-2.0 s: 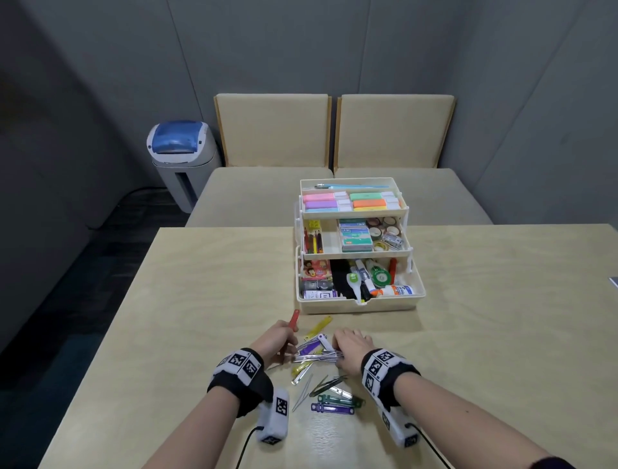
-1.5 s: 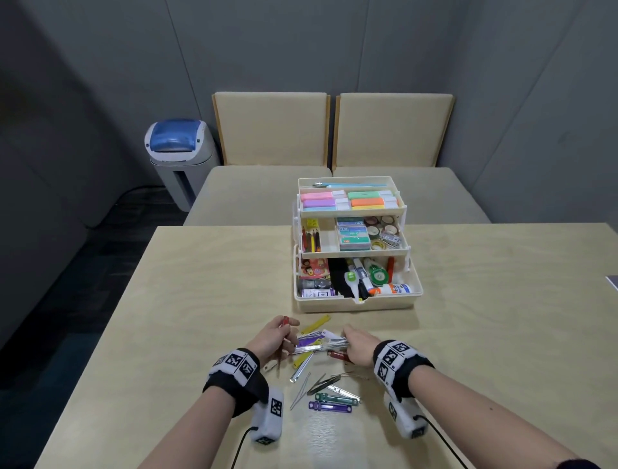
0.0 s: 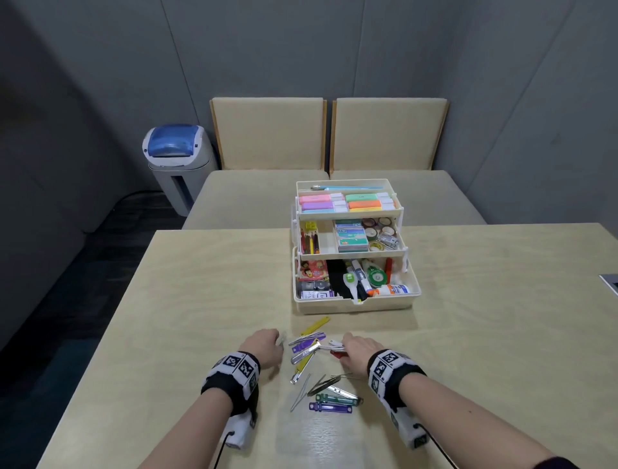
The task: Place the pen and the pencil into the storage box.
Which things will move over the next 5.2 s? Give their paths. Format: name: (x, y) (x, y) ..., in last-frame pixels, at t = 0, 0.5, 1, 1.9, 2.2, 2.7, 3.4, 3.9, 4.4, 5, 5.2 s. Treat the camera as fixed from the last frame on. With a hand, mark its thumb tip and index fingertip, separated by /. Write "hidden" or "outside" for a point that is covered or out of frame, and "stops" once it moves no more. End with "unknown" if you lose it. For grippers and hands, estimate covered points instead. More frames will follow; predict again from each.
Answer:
bunch of purple and yellow paper fasteners: (306, 344) (311, 339) (316, 343) (312, 332) (309, 334) (312, 336) (322, 276) (327, 239) (330, 241) stops
bunch of white and red paper fasteners: (336, 348) (361, 343) (344, 366) (366, 345) (365, 345) (370, 352) (395, 318) (388, 287) (389, 294) (387, 295) (385, 297)
left hand: (277, 343)/(275, 345) (299, 329)/(299, 330) (319, 354)/(302, 331) (311, 331)/(306, 336) (309, 325)/(311, 334) (318, 333)/(318, 337) (330, 238)/(335, 245) (321, 231)/(328, 237) (324, 240)/(326, 246) (322, 235)/(336, 224) (325, 238)/(338, 225)
right hand: (342, 354)/(349, 345) (373, 355)/(371, 353) (352, 375)/(358, 363) (367, 355)/(365, 356) (363, 354)/(360, 350) (365, 353)/(362, 354) (385, 316)/(383, 320) (376, 282)/(374, 284) (378, 288)/(374, 289) (378, 288)/(373, 289) (374, 290)/(369, 292)

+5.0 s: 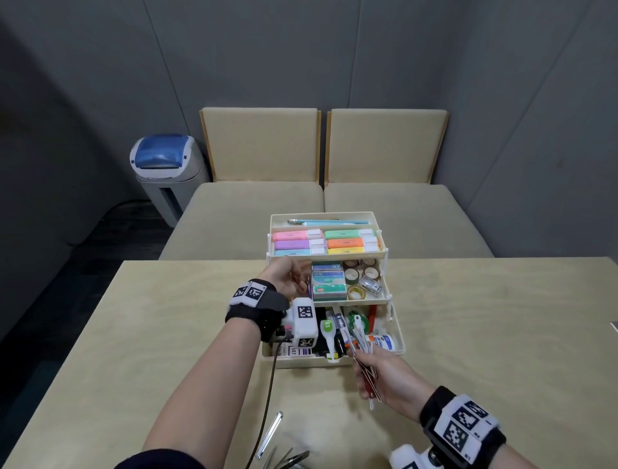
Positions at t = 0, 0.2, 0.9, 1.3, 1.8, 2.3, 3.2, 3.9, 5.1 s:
bunch of purple and yellow paper fasteners: (306, 285) (306, 288) (301, 284) (299, 285) (295, 286) (299, 287) (299, 279) (289, 286) (289, 286)
bunch of white and red paper fasteners: (362, 363) (360, 365) (327, 286) (314, 293) (313, 298) (316, 305) (342, 314) (300, 275) (301, 279)
left hand: (295, 281)/(311, 267) (299, 283)/(314, 267) (291, 281)/(308, 270) (299, 271)/(307, 267) (288, 276)/(303, 272) (295, 276)/(300, 261) (293, 287)/(296, 286) (270, 289)/(279, 289) (297, 279)/(298, 297)
right hand: (352, 353)/(346, 354) (348, 356)/(342, 357) (321, 286)/(316, 289) (306, 287)/(300, 288) (307, 289)/(294, 287) (316, 297)/(307, 298) (332, 308)/(329, 309) (300, 285)/(311, 280) (306, 296)/(303, 275)

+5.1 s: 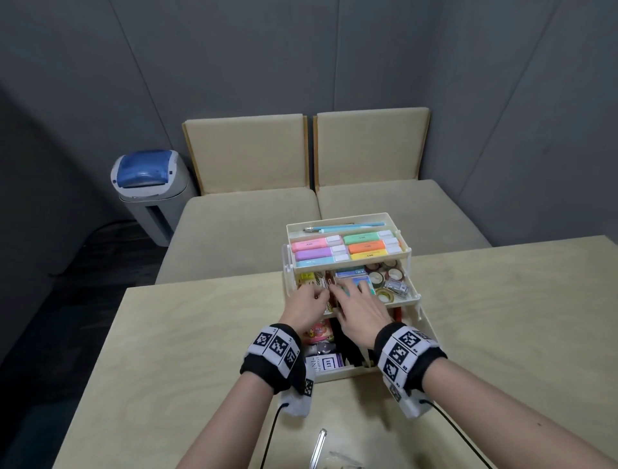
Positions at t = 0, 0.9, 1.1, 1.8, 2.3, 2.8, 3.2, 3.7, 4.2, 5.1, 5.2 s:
bunch of silver metal fastener strips: (318, 449) (318, 449) (314, 438) (316, 431) (323, 405) (324, 292) hidden hidden hidden hidden hidden
bunch of green and purple paper fasteners: hidden outside (345, 461) (339, 442) (368, 414) (394, 405) (385, 342) (332, 288) (324, 290) (316, 285) (318, 286)
left hand: (325, 289)/(329, 308) (336, 420)/(326, 425) outside/(309, 444) (307, 451)/(303, 433) (318, 415)/(320, 412) (334, 290)/(330, 294) (318, 271)/(314, 280) (287, 299)/(293, 307) (309, 294)/(315, 291) (322, 296)/(306, 302) (319, 297)/(306, 304)
right hand: (338, 306)/(330, 285) outside/(349, 447) (351, 456)/(348, 417) (363, 433)/(351, 420) (387, 423)/(380, 420) (393, 403)/(395, 412) (380, 341)/(373, 344) (333, 291)/(327, 296) (339, 292)/(333, 292) (325, 288)/(327, 287) (327, 288)/(328, 290)

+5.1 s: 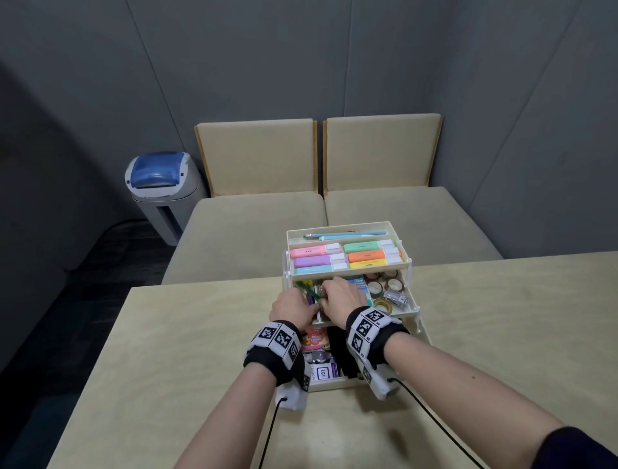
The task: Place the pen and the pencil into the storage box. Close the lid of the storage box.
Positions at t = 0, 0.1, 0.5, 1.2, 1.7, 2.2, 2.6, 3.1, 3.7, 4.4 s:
cream tiered storage box with clear lid: (351, 300) (351, 300) (351, 300) (351, 300) (351, 310) (354, 309) (359, 316) (360, 335) stops
bunch of green and purple paper fasteners: (312, 294) (314, 295) (333, 300) (333, 300) (333, 300) (333, 300) hidden hidden hidden hidden
left hand: (319, 304)/(303, 310) (316, 305)/(303, 312) (303, 306)/(302, 314) (325, 295)/(313, 308) (282, 241)/(295, 264) (267, 230)/(280, 254) (261, 260)/(287, 274) (305, 307)/(287, 316) (318, 339)/(286, 332) (359, 346)/(350, 306)
right hand: (322, 297)/(325, 295) (323, 297)/(325, 299) (329, 299)/(339, 305) (397, 313)/(398, 319) (408, 242)/(392, 265) (428, 225)/(409, 244) (450, 247)/(421, 270) (433, 302)/(430, 308) (422, 335)/(430, 333) (362, 376)/(363, 379)

